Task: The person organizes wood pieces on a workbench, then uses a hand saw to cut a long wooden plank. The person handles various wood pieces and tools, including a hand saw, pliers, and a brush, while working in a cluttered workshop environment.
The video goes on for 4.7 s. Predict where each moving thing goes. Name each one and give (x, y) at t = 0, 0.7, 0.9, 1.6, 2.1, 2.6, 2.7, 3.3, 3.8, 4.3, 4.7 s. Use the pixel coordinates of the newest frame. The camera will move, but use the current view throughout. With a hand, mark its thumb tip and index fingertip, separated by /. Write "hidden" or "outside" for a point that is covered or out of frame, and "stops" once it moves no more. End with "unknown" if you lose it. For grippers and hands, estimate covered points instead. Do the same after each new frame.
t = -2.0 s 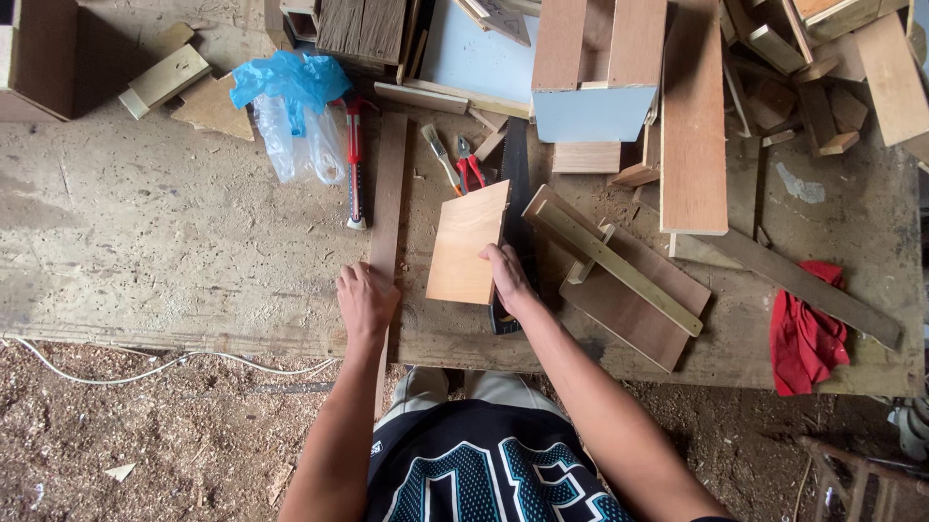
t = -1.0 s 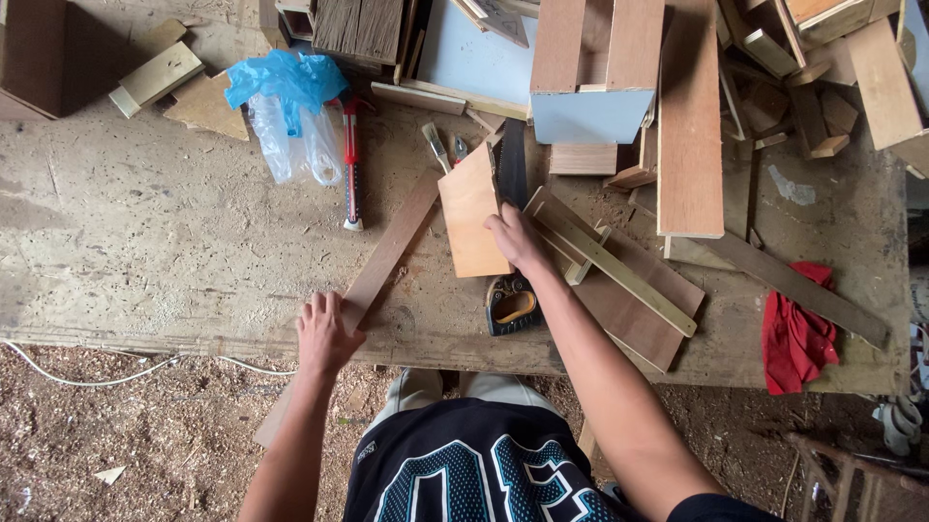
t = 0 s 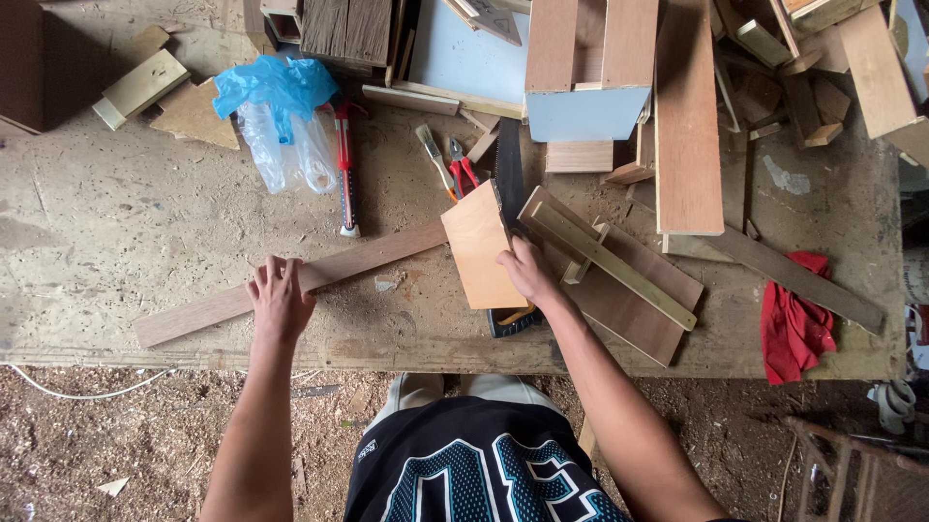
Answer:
small square reddish plywood piece: (483, 248) (418, 280) (405, 294) (395, 307) (408, 299) (418, 291) stops
left hand: (301, 298)/(293, 262) (379, 286)/(365, 276) (365, 301)/(351, 288) (350, 303)/(342, 290) (362, 297)/(354, 278) (369, 276)/(354, 256) (363, 251)/(348, 230) (365, 187)/(356, 174) (444, 241)/(438, 241) (364, 244)/(361, 238) (312, 192)/(303, 172)
right hand: (499, 254)/(499, 256) (446, 279)/(446, 271) (444, 264)/(447, 255) (429, 237)/(413, 212) (422, 225)/(405, 209) (498, 232)/(499, 233) (509, 244)/(509, 243) (505, 244)/(506, 242) (485, 223)/(491, 228) (466, 223)/(468, 221) (323, 150)/(294, 122)

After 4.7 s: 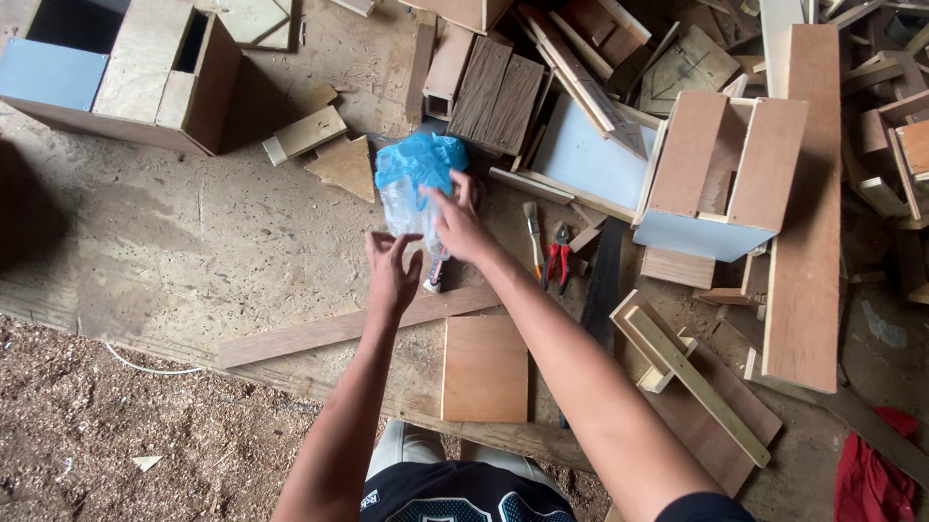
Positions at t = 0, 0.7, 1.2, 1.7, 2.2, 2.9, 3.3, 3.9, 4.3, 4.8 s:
blue plastic bag: (420, 161) (445, 171) (472, 172) (448, 186) (455, 182) (447, 219) (458, 223) (486, 246) stops
clear plastic bag: (408, 215) (406, 176) (409, 172) (406, 176) (413, 163) (410, 186) stops
left hand: (420, 254)/(418, 236) (445, 195)/(417, 164) (440, 194)/(416, 175) (441, 197)/(416, 178) (431, 210)/(427, 154) (438, 217)/(445, 201) (453, 232)/(461, 220) (572, 291)/(573, 279) (678, 352)/(681, 347) (727, 386)/(729, 378)
right hand: (439, 218)/(423, 190) (467, 184)/(468, 179) (476, 207)/(485, 148) (481, 216)/(477, 161) (484, 213)/(493, 157) (484, 230)/(466, 201) (499, 251)/(486, 237) (616, 294)/(614, 282) (669, 349)/(669, 339) (737, 365)/(740, 359)

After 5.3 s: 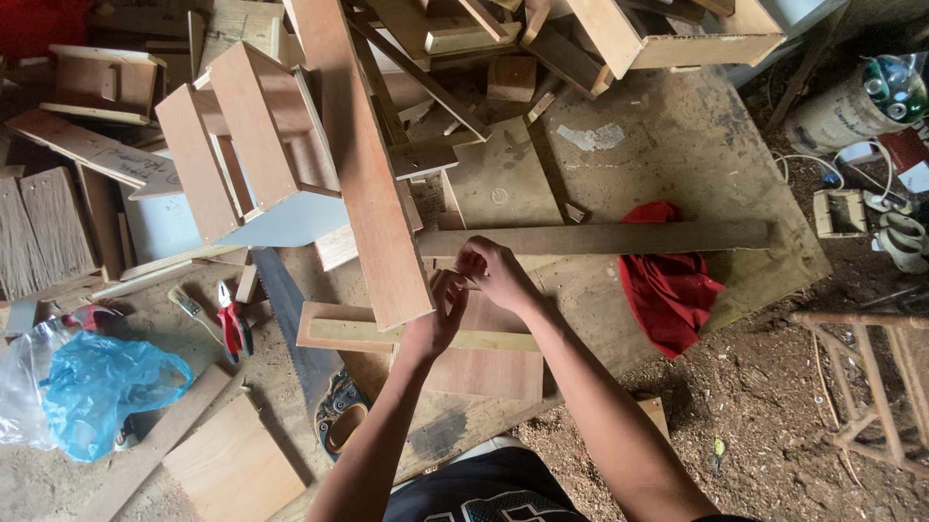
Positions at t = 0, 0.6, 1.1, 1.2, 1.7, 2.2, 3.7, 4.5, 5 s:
mottled yellowish plywood board: hidden hidden hidden hidden (429, 4) (429, 4) (424, 0) outside (455, 24)
left hand: (463, 288)/(460, 282) (472, 318)/(468, 304) (495, 305)/(491, 290) (503, 290)/(497, 276) (511, 224)/(505, 215) (511, 202)/(506, 185) (502, 211)/(499, 202) (522, 230)/(523, 218) (526, 237)/(526, 226)
right hand: (461, 270)/(462, 266) (477, 279)/(481, 278) (504, 262)/(504, 259) (509, 248)/(508, 244) (514, 154)/(510, 146) (514, 45)/(521, 28) (454, 63)/(436, 33) (474, 51)/(447, 32) (488, 80)/(472, 71)

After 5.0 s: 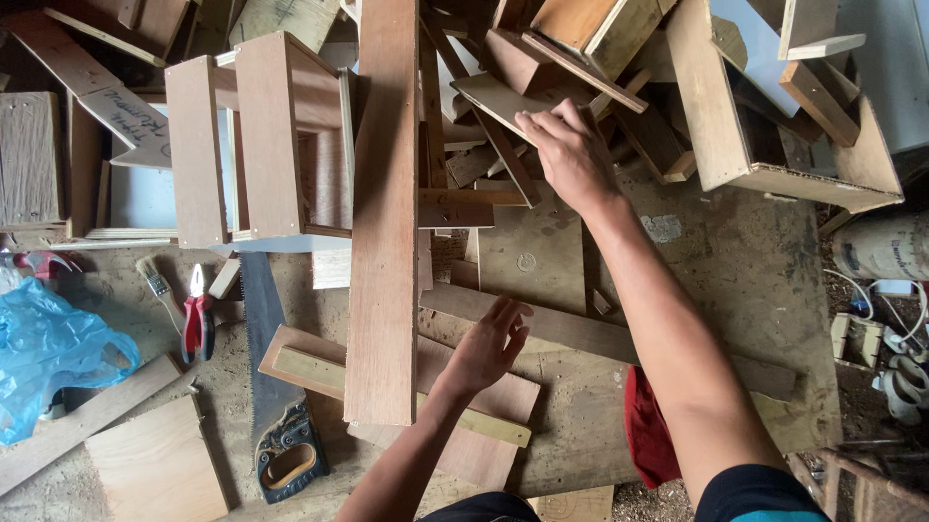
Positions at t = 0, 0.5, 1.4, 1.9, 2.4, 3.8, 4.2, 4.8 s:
mottled yellowish plywood board: (508, 109) (506, 131) (522, 164) (561, 199) (618, 191) (647, 322) (656, 313) (708, 267)
left hand: (524, 327)/(528, 314) (515, 250)/(506, 228) (536, 226)/(514, 190) (579, 237)/(555, 190) (567, 245)/(559, 219) (576, 342)/(532, 291) (592, 341)/(557, 298) (632, 284)/(621, 245)
right hand: (534, 135)/(519, 122) (529, 166)/(512, 151) (520, 186)/(508, 169) (559, 197)/(549, 182) (624, 175)/(620, 146) (693, 313)/(696, 292) (704, 303)/(700, 283) (755, 309)/(749, 292)

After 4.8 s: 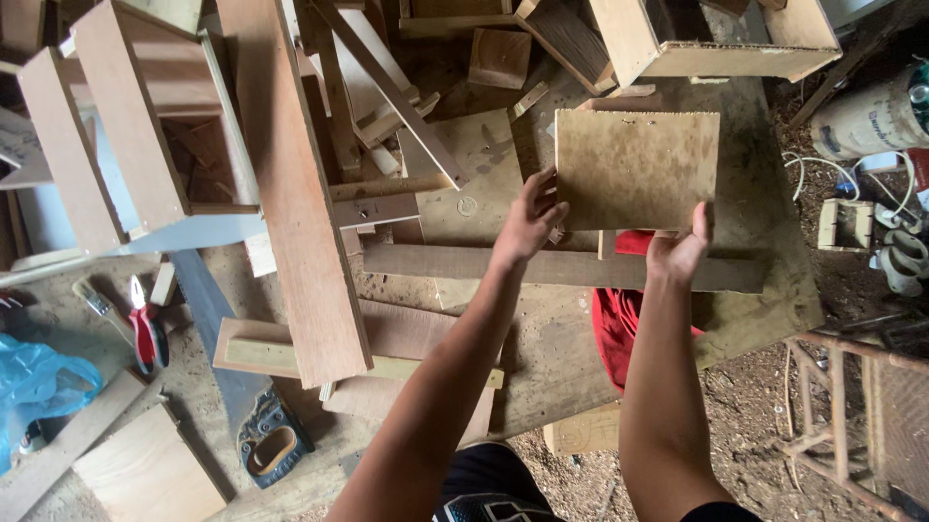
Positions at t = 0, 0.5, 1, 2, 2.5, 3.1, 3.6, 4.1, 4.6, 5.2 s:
mottled yellowish plywood board: (636, 170) (620, 167) (625, 162) (614, 176) stops
rectangular board with one grey face: (464, 196) (464, 196) (464, 196) (451, 211) (446, 213) (443, 216) (438, 216) (440, 220) (437, 237) (410, 333)
left hand: (567, 205)/(553, 167) (449, 230)/(421, 205) (445, 232)/(430, 208) (454, 276)/(427, 226) (451, 270)/(419, 239) (445, 266)/(420, 235) (438, 260)/(419, 235) (434, 253)/(418, 232) (437, 254)/(408, 241) (432, 330)/(411, 299)
right hand: (706, 206)/(701, 190) (697, 189)/(701, 177) (674, 206)/(706, 214) (519, 258)/(545, 237) (513, 272)/(535, 241) (513, 277)/(529, 240) (513, 288)/(520, 235) (511, 290)/(518, 230) (513, 263)/(536, 226) (505, 275)/(513, 247)

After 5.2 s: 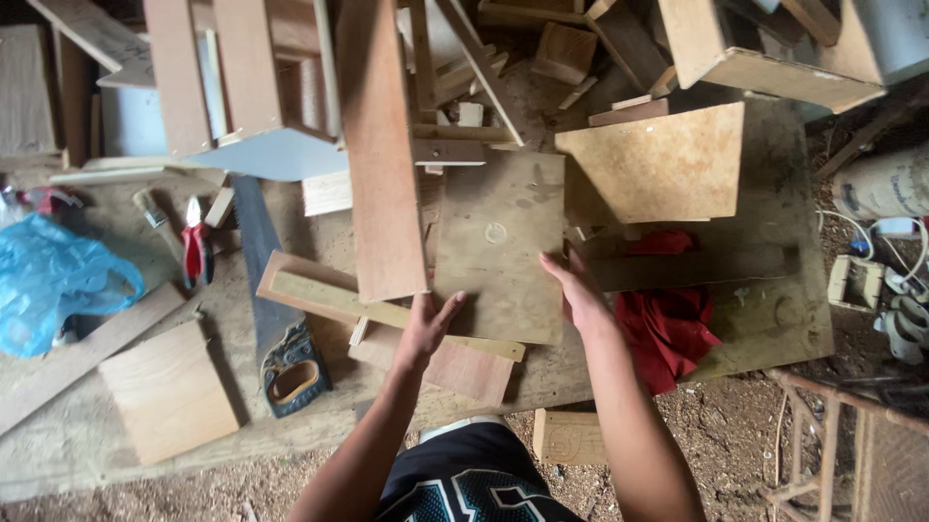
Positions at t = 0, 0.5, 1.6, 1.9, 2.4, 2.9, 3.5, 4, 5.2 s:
small square reddish plywood piece: (168, 391) (168, 391) (168, 391) (168, 391) (168, 391) (168, 391) (168, 391) (168, 391) (252, 339)
rectangular board with one grey face: (501, 246) (500, 316) (243, 324) (179, 351) (136, 351) (144, 357) (78, 385) (92, 379) (140, 384)
hand saw: (271, 300) (271, 300) (271, 300) (271, 300) (271, 300) (271, 300) (300, 287) (326, 270) (304, 242)
left hand: (464, 296)/(446, 265) (443, 368)/(425, 337) (198, 385)/(186, 358) (178, 386)/(180, 340) (149, 380)/(178, 365) (155, 388)/(168, 387) (62, 418)/(76, 423) (68, 418)/(87, 410) (122, 429)/(143, 417)
right hand: (542, 256)/(548, 235) (536, 337)/(549, 315) (282, 339)/(341, 296) (186, 380)/(209, 338) (163, 463)/(117, 427) (199, 468)/(167, 425) (342, 360)/(339, 327) (368, 333)/(362, 310) (298, 338)/(343, 299)

